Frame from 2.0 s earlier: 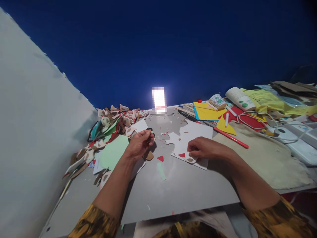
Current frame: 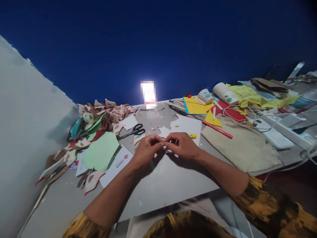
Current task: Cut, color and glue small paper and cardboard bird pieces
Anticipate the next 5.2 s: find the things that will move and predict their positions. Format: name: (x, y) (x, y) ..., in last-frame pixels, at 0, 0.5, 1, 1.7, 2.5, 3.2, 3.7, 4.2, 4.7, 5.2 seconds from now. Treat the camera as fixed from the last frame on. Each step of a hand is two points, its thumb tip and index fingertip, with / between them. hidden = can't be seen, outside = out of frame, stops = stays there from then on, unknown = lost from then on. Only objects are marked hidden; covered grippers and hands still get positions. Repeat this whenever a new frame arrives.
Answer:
yellow glue stick: (192, 136) (192, 136) (192, 136) (178, 130) (169, 140) (170, 149) (173, 156) (175, 154) (177, 157) (177, 154)
left hand: (166, 145)/(163, 145) (150, 138)/(152, 134) (166, 143)/(165, 144) (162, 138)/(157, 140) (165, 142)/(160, 143) (167, 151)/(163, 146) (171, 157)/(170, 154) (169, 151)/(171, 143) (168, 148)/(170, 140) (167, 148)/(168, 147)
right hand: (166, 144)/(165, 146) (168, 144)/(169, 147) (166, 144)/(166, 147) (178, 134)/(176, 132) (169, 144)/(168, 140) (170, 151)/(166, 153) (174, 155)/(182, 163) (176, 152)/(177, 163) stops

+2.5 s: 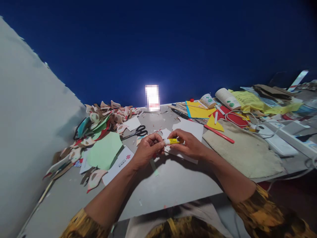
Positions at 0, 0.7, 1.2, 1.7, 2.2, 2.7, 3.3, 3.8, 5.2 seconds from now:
white paper bird cutout with red tip: (169, 148) (169, 148) (169, 148) (169, 148) (169, 148) (169, 148) (169, 148) (169, 148) (165, 141)
yellow glue stick: (171, 141) (171, 150) (174, 157) (177, 156) (179, 159) (180, 157) (181, 153) hidden (194, 139)
left hand: (167, 143)/(162, 145) (169, 152)/(165, 147) (172, 158)/(172, 155) (170, 152)/(173, 145) (169, 149)/(172, 142) (169, 149)/(169, 149) (169, 147)/(164, 149) (156, 135)/(153, 136) unknown
right hand: (171, 146)/(170, 142) (172, 152)/(167, 155) (175, 156)/(183, 165) (177, 153)/(178, 164) (178, 154)/(179, 165) (179, 153)/(178, 164) (179, 148)/(181, 156) (180, 136)/(179, 132) (165, 146)/(173, 148)

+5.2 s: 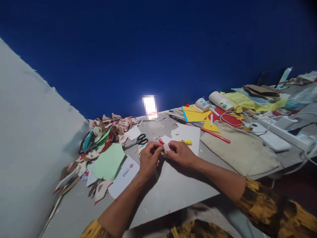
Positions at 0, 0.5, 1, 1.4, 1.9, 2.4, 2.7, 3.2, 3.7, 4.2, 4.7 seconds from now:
right hand: (166, 152)/(173, 153) (165, 154)/(172, 156) (165, 155)/(171, 157) (165, 154)/(173, 157) (166, 149)/(175, 154) (168, 149)/(175, 154) (166, 153)/(172, 157) (165, 155)/(170, 159) (165, 154)/(171, 158) stops

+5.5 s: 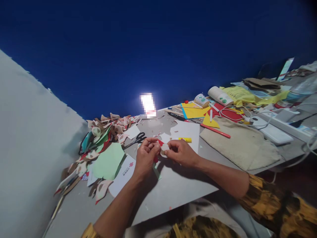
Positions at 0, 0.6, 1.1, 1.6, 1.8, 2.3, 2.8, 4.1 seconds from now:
left hand: (161, 146)/(156, 142) (164, 149)/(161, 151) (164, 149)/(161, 151) (161, 146)/(160, 150) (163, 148)/(161, 151) (165, 151)/(165, 154) (166, 151)/(164, 154) (164, 151)/(162, 152)

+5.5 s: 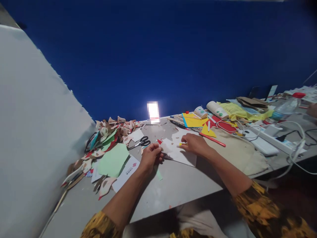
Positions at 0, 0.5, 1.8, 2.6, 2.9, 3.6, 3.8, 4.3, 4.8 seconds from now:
white paper bird cutout with red tip: (161, 146) (163, 147) (168, 148) (173, 149) (173, 150) (172, 151) (173, 153) stops
white marker with red cap: (209, 126) (209, 126) (209, 126) (212, 120) (208, 122) (193, 119) (189, 129) (183, 137) (182, 140)
left hand: (164, 148)/(160, 149) (166, 149)/(165, 146) (170, 150)/(164, 149) (173, 151)/(168, 148) unknown
right hand: (181, 145)/(183, 143) (172, 145)/(167, 137) (214, 139)/(218, 139) (214, 123)/(213, 124) (210, 123)/(208, 124) (195, 128)/(187, 124) (187, 130)/(184, 135) (178, 144)/(179, 147) (177, 146)/(177, 150)

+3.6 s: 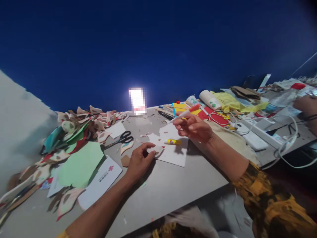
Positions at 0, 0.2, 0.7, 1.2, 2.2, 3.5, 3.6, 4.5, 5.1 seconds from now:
white paper bird cutout with red tip: (158, 151) (159, 153) (159, 153) (159, 153) (160, 153) (153, 143) (152, 140) (158, 149) (158, 149)
white marker with red cap: (184, 114) (178, 127) (171, 137) (170, 139) (170, 139) (179, 125) (180, 125) (169, 140) (169, 140)
left hand: (155, 152)/(155, 148) (155, 153)/(156, 149) (159, 155)/(159, 154) (158, 155)/(159, 154) (159, 155)/(159, 153) (154, 149)/(150, 141) (151, 145)/(148, 139) (162, 153)/(156, 153) (159, 152)/(155, 154)
right hand: (186, 125)/(176, 119) (175, 127)/(172, 131) (165, 143)/(166, 146) (164, 145)/(163, 148) (164, 145)/(164, 150) (174, 123)/(178, 128) (175, 123)/(177, 128) (160, 145)/(164, 148) (161, 149)/(164, 150)

